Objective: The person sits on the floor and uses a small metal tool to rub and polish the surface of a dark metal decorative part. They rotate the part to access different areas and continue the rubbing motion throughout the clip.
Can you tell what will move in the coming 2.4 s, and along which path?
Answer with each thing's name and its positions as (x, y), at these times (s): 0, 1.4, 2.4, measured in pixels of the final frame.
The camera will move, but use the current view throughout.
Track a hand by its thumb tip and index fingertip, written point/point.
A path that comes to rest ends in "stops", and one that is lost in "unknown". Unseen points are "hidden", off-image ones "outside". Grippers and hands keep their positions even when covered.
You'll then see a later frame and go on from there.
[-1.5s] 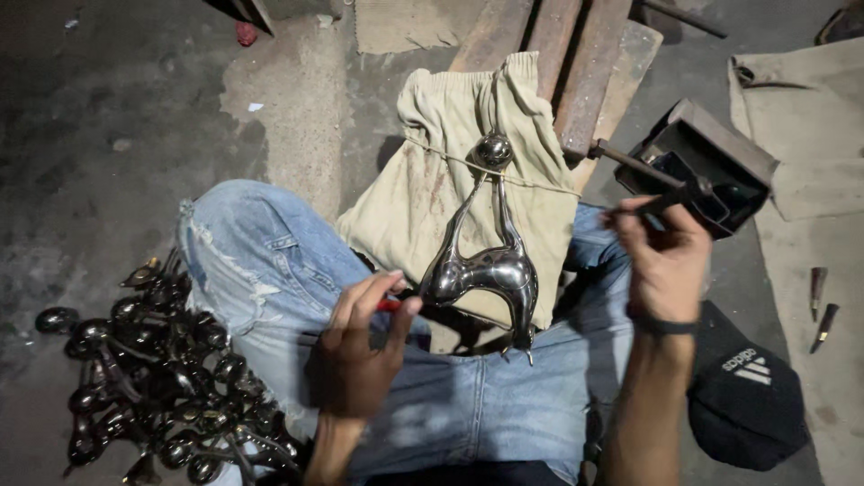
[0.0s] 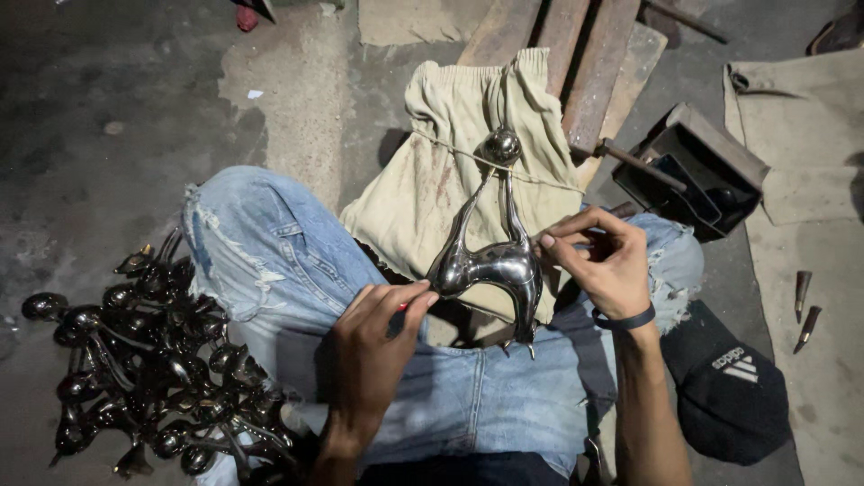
dark metal polishing tool: (589, 242) (606, 288) (601, 313)
right hand: (548, 238)/(556, 233) (561, 277)/(565, 272) (556, 302)/(561, 294)

